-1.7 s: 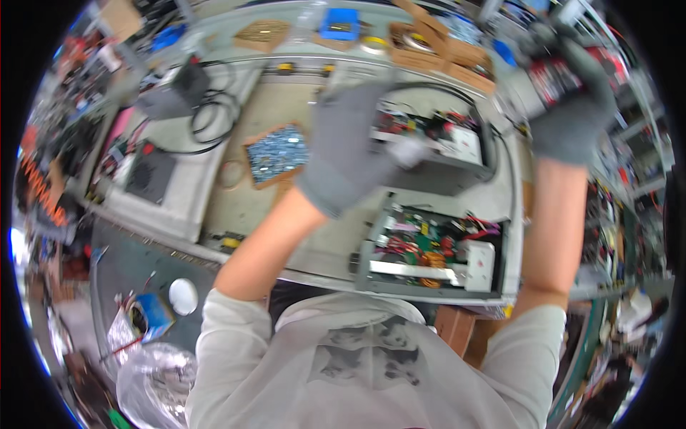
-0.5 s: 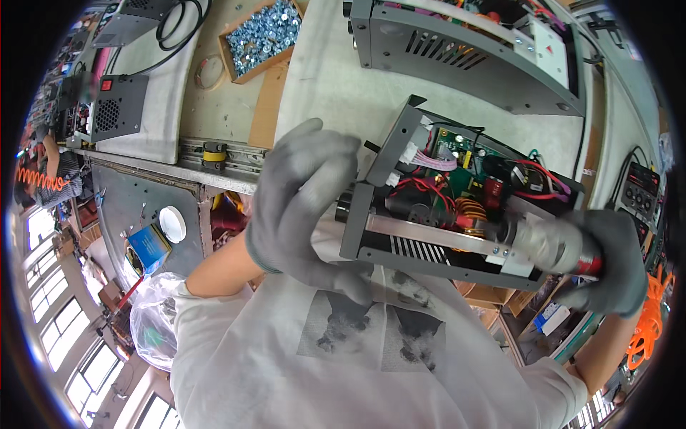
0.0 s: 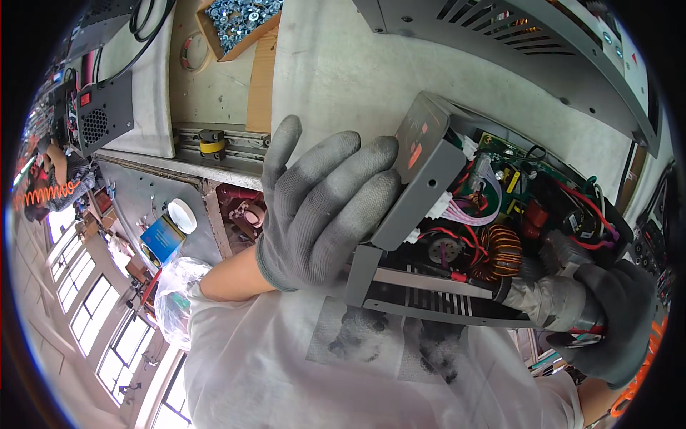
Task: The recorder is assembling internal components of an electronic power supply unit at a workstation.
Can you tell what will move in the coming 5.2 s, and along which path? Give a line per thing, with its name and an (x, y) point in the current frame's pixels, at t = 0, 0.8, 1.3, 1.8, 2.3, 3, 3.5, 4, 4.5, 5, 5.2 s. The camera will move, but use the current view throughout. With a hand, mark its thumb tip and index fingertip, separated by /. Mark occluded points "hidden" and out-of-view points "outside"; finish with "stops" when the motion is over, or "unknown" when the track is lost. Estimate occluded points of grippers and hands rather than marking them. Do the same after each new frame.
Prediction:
red and silver pneumatic screwdriver: (549, 302) (538, 295) (531, 290) (631, 279) hidden hidden hidden hidden hidden (595, 321) (554, 326)
open gray power supply unit: (482, 220) (493, 219) (487, 225) (502, 230) (502, 230) (502, 230) (502, 230) (502, 230) (502, 230) (458, 153) (498, 185)
open gray power supply unit: (525, 54) (525, 54) (525, 54) (525, 54) (525, 54) outside outside outside outside outside (545, 6)
gray conveyor pallet: (439, 91) (439, 91) (439, 91) (439, 91) (439, 91) (439, 91) (439, 91) (439, 91) (439, 91) (511, 73) (555, 112)
left hand: (401, 224)/(383, 176) (396, 197)/(381, 174) (390, 204)/(364, 182) (373, 252)/(381, 250) unknown
right hand: (567, 336)/(591, 275) (549, 326)/(577, 271) (551, 311)/(568, 251) (626, 318)/(655, 272) unknown

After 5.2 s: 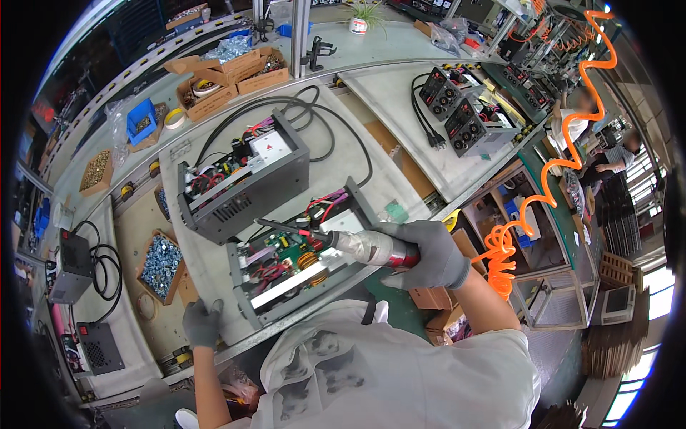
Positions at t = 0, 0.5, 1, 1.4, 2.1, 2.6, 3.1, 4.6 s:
red and silver pneumatic screwdriver: (367, 248) (355, 266) (337, 264) (297, 289) (300, 298) (299, 301) (296, 291) (309, 290)
open gray power supply unit: (305, 257) (399, 196) (426, 182) stops
open gray power supply unit: (244, 177) (335, 138) (379, 126) stops
open gray power supply unit: (94, 349) (94, 349) (94, 349) (90, 353) (91, 354) (103, 346) (145, 312) (214, 275)
open gray power supply unit: (68, 267) (68, 267) (68, 267) (68, 271) (67, 271) (77, 262) (111, 226) (176, 171)
gray conveyor pallet: (295, 204) (352, 178) (234, 189) stops
gray conveyor pallet: (99, 306) (99, 306) (99, 306) (106, 309) (111, 313) (128, 304) (159, 283) (188, 262)
left hand: (220, 303)/(207, 305) (288, 262)/(276, 267) (315, 246)/(304, 218) (139, 364)/(134, 374) (154, 372)/(145, 382) (182, 360)/(168, 368) (261, 327)/(248, 335) (176, 303)/(156, 310)
right hand: (387, 277)/(376, 229) (380, 297)/(364, 247) (352, 290)/(340, 269) (323, 305)/(315, 291) (330, 315)/(321, 302) (326, 314)/(311, 298) (321, 303)/(297, 282) (334, 296)/(308, 274)

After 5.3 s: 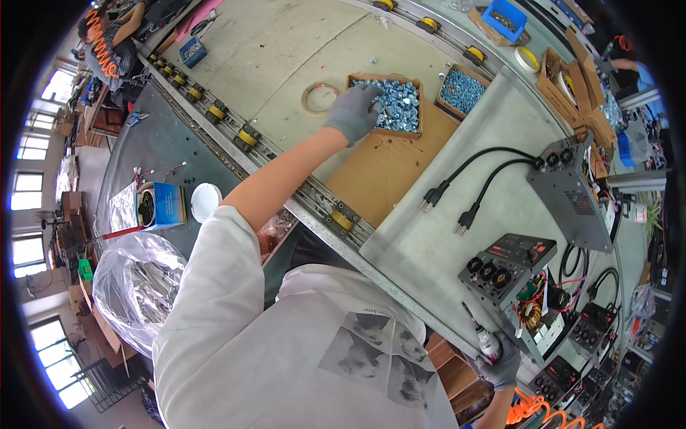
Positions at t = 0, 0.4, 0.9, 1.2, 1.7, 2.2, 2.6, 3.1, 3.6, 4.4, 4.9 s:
red and silver pneumatic screwdriver: (486, 341) (474, 319) (463, 306) (453, 296) (452, 295) (450, 293) (444, 289) (445, 294) (442, 298) (448, 294) (459, 311)
left hand: (377, 106)/(379, 94) (407, 113)/(406, 93) (388, 99)/(388, 84) (375, 93)/(376, 82) (375, 99)/(376, 84) (376, 102)/(375, 88) (377, 103)/(372, 94) (375, 98)/(371, 93) (367, 90)/(366, 85) (365, 93)/(363, 86) (357, 95)/(361, 89)
right hand: (480, 357)/(497, 338) (475, 355)/(487, 337) (459, 347)/(477, 319) (458, 338)/(469, 315) (455, 342)/(473, 315) (457, 342)/(474, 316) (457, 340)/(473, 311) (451, 341)/(470, 308) (455, 343)/(473, 310) (462, 340)/(480, 314) (480, 327)/(475, 318)

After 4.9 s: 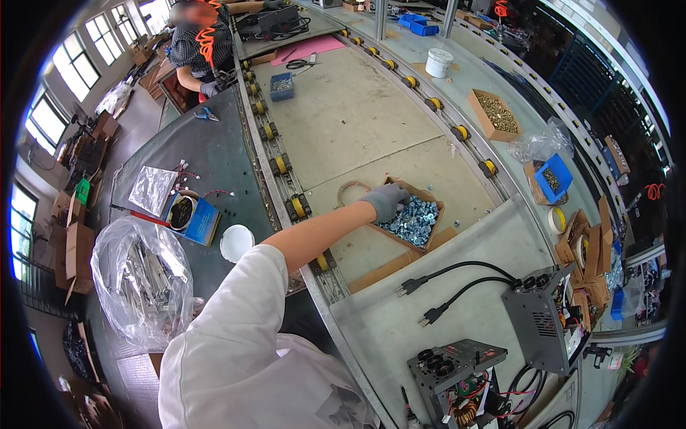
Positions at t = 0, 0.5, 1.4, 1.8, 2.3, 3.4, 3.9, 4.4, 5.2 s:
red and silver pneumatic screwdriver: (412, 416) outside outside outside outside outside outside outside (408, 413)
open gray power supply unit: (458, 384) (458, 384) (471, 373) (464, 384) stops
gray conveyor pallet: (461, 313) (461, 313) (471, 311) (468, 324) (462, 336) stops
bunch of bent metal strips: hidden hidden hidden hidden (396, 305) (435, 262) (404, 266) (417, 243) (402, 292)
left hand: (400, 207)/(406, 203) (406, 201)/(405, 197) (448, 236)/(440, 235) (451, 253)/(447, 249) (401, 282)/(398, 274) (412, 292)/(410, 280) (391, 272)/(385, 271) (396, 258)/(396, 255) (388, 305)/(375, 297)
right hand: outside/(423, 426) outside outside outside outside outside outside outside outside/(417, 412)

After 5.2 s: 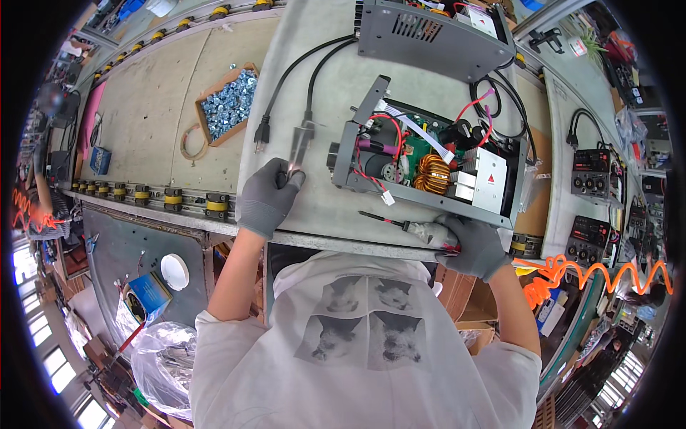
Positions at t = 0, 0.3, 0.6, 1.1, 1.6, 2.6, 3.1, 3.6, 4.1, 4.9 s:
open gray power supply unit: (431, 156) (431, 156) (431, 156) (431, 156) (431, 156) (420, 144) (420, 150) (430, 155) (430, 155) (422, 159)
bunch of bent metal strips: (299, 150) (302, 166) (293, 150) (310, 125) stops
red and black cable with white connector: (394, 124) (394, 124) (394, 124) (391, 131) (361, 166) (357, 166) (354, 172) (366, 148) (364, 145) (369, 128)
white ribbon cable: (418, 129) (418, 129) (418, 129) (393, 121) (381, 116) (383, 117) (382, 113) (391, 114) (388, 114) (393, 112)
left hand: (299, 173)/(285, 179) (304, 168)/(288, 171) (292, 170)/(277, 156) (362, 141)/(380, 116) (390, 161)/(367, 129) (348, 158)/(337, 152) (353, 164)/(352, 157) (348, 148)/(351, 130) (386, 126)/(374, 109) (378, 109)/(367, 83)
right hand: (443, 258)/(443, 222) (444, 254)/(446, 222) (472, 272)/(476, 239) (421, 155)/(415, 145) (413, 160)/(397, 140) (388, 190)/(396, 158) (395, 194)/(385, 151) (419, 149)/(405, 135) (406, 128)/(406, 113) (395, 140)/(398, 136)

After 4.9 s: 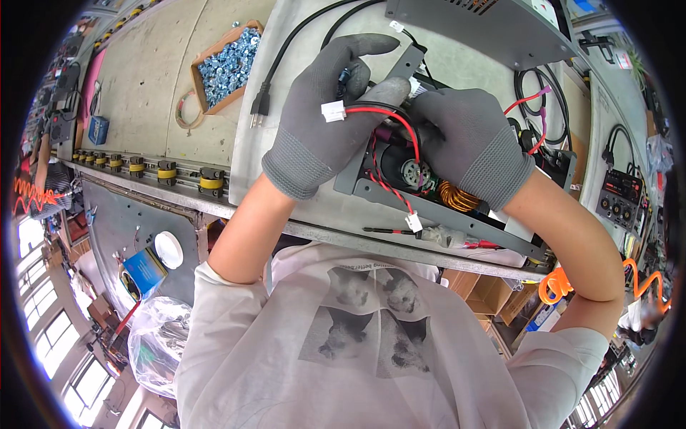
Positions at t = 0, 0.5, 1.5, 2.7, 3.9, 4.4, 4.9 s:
handful of silver-blue bolts: (344, 78) (352, 80) (334, 77) (329, 76) (334, 74) stops
left hand: (400, 88)/(388, 51) (402, 87)/(400, 58) (381, 83)/(381, 43) (367, 79)/(371, 46) (384, 78)/(372, 46) (389, 79)/(377, 55) (385, 77)/(372, 53)
right hand: (418, 127)/(422, 121) (417, 127)/(407, 124) (423, 133)/(428, 130) (424, 134)/(427, 121) (423, 134)/(419, 124) (428, 126)/(422, 113) (427, 134)/(425, 122)

